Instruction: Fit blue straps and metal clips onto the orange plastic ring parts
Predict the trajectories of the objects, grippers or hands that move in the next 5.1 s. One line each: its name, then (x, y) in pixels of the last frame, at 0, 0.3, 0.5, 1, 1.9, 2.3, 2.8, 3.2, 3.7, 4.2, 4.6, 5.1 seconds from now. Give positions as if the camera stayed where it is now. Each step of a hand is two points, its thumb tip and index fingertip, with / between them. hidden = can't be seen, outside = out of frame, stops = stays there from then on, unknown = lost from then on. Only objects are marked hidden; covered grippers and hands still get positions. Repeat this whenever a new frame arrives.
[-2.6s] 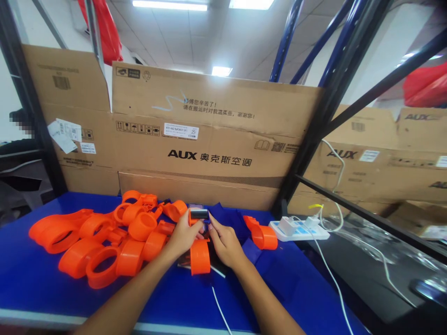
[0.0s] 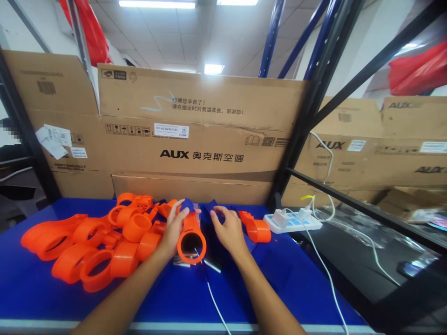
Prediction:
orange plastic ring part: (191, 242) (187, 234) (188, 234) (192, 234) (199, 233) (204, 229) (203, 230) (203, 231) (200, 232) (182, 210) stops
wide blue strap: hidden hidden hidden (211, 211) (203, 211) (203, 209) (202, 210) (200, 210) (201, 213) (201, 220) (199, 220) (202, 216)
small blue plastic piece: (187, 206) (176, 201) (178, 202) (180, 203) (184, 206) (185, 207) (185, 206) (185, 206) (182, 206) hidden hidden hidden
left hand: (189, 208)/(188, 200) (178, 202)/(192, 204) (179, 202)/(194, 204) unknown
right hand: (213, 211)/(213, 208) (221, 221)/(224, 218) (224, 218)/(224, 215) (225, 206)/(228, 197) (211, 213)/(209, 211) (210, 216)/(210, 206) (208, 218)/(206, 208) (207, 217)/(205, 209) (203, 223)/(201, 207) (198, 231)/(199, 205) (196, 232)/(199, 205) (201, 226)/(204, 203)

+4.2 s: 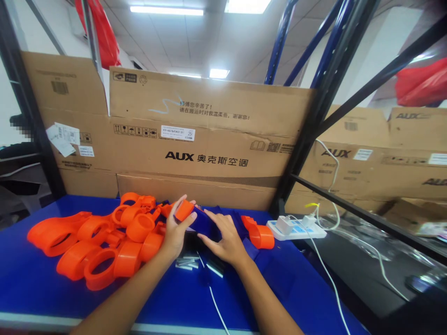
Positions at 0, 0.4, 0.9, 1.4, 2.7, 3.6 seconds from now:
orange plastic ring part: (186, 212) (186, 213) (187, 210) (210, 228) (200, 230) (150, 247)
orange plastic ring part: (152, 246) (152, 246) (152, 246) (152, 246) (147, 240) (142, 204)
wide blue strap: (205, 223) (203, 223) (206, 220) (209, 204) hidden hidden
left hand: (195, 213)/(184, 197) (193, 212)/(185, 200) (193, 211)/(190, 202) (207, 224)/(199, 204) (154, 258)/(159, 232) (148, 209)/(144, 192)
right hand: (201, 235)/(203, 208) (200, 235)/(204, 208) (205, 229)/(209, 206) (220, 210)/(211, 219) (208, 232)/(199, 214) (147, 244)/(153, 235)

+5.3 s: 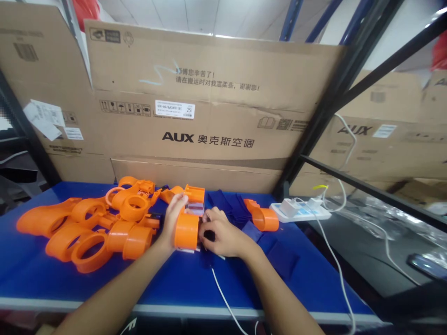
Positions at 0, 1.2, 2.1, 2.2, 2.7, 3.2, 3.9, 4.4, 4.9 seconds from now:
orange plastic ring part: (187, 226) (185, 225) (191, 238) (189, 239) (189, 238) (190, 239) (188, 236) (196, 238) (191, 242)
metal clip: hidden (201, 222) (214, 196) (213, 196) (211, 198) stops
left hand: (187, 196)/(185, 199) (183, 194)/(182, 196) (191, 201)/(188, 197) (191, 201)/(189, 198) (188, 201)/(187, 198) (190, 202)/(188, 198) (190, 200)/(189, 199) (193, 202)/(193, 209) (195, 204)/(192, 212)
right hand: (204, 236)/(204, 238) (205, 216)/(204, 221) (222, 197)/(222, 192) (221, 197)/(221, 192) (219, 199)/(219, 195) (219, 201)/(218, 198) (218, 200)/(218, 197) (219, 199)/(218, 196) (215, 201)/(214, 197)

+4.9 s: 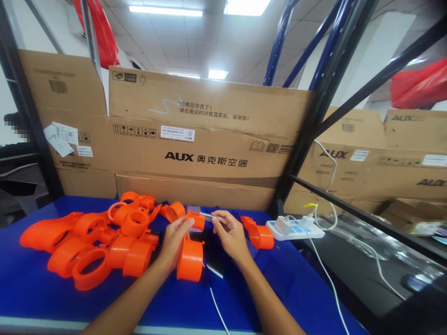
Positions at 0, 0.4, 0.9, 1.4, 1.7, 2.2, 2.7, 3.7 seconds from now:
orange plastic ring part: (190, 256) (187, 253) (189, 252) (190, 256) (190, 256) (182, 249) (186, 253) (194, 263)
metal clip: (206, 215) (206, 215) (200, 211) (196, 211) (196, 212) hidden hidden hidden
black plastic roller: hidden hidden hidden hidden hidden hidden (203, 228) (200, 219)
left hand: (193, 219)/(191, 228) (189, 217)/(186, 230) (188, 216)/(185, 229) (192, 219)/(190, 228) (194, 219)/(191, 228) (183, 213)/(179, 227) unknown
right hand: (212, 217)/(212, 214) (216, 216)/(213, 211) (210, 223)/(206, 210) (208, 226)/(203, 211) (205, 228)/(201, 214) (206, 242)/(197, 230) (202, 236)/(198, 222) (207, 227)/(205, 218)

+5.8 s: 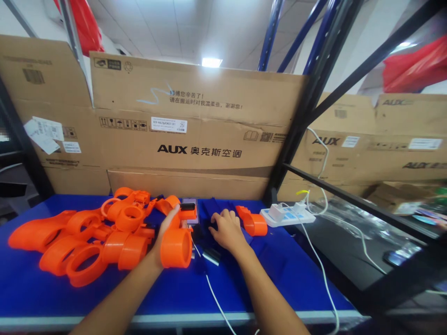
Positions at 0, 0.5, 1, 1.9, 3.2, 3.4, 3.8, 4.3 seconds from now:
orange plastic ring part: hidden (177, 245) (186, 246) (195, 256) (194, 252) (195, 252) (193, 253) (197, 265)
black plastic roller: hidden (188, 207) (190, 206) (190, 213) (186, 210) (185, 210) (185, 210) (194, 218)
small blue plastic piece: hidden hidden (215, 202) (202, 214) (196, 220) (196, 221) (196, 220) (202, 217)
right hand: (212, 227)/(213, 221) (218, 225)/(218, 224) (214, 205)/(215, 203) (204, 215)/(199, 205) (201, 218)/(199, 216) (201, 218)/(197, 216) (202, 217)/(199, 213) (208, 211)/(199, 208)

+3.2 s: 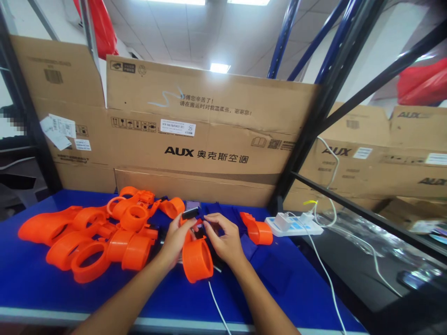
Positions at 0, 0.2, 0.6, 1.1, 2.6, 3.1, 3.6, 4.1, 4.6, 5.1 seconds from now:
orange plastic ring part: (197, 257) (198, 257) (197, 258) (200, 271) (190, 251) (190, 252) (187, 245) (193, 255) (201, 240) (211, 232)
black plastic roller: (191, 213) (190, 213) (190, 213) (199, 222) hidden hidden hidden hidden hidden hidden
small blue plastic piece: (200, 224) (200, 225) (201, 224) (207, 221) hidden hidden (174, 208) (182, 212) (180, 211) (188, 213)
wide blue strap: hidden hidden hidden hidden hidden (220, 210) (199, 210) (195, 219) (202, 212) (206, 211)
left hand: (197, 218)/(194, 217) (197, 217)/(194, 217) (198, 219)/(195, 218) (206, 225)/(199, 212) (186, 207)/(199, 213) (185, 208)/(193, 209) (176, 205)/(192, 209) (188, 211)/(193, 212) (183, 207)/(193, 205) (191, 214)/(185, 206)
right hand: (206, 222)/(203, 220) (206, 222)/(202, 220) (207, 221)/(204, 217) (213, 216)/(204, 212) (227, 219)/(231, 222) (236, 209)/(236, 212) (214, 215)/(212, 214) (201, 226)/(197, 217) (210, 218)/(205, 210) (213, 218)/(209, 210)

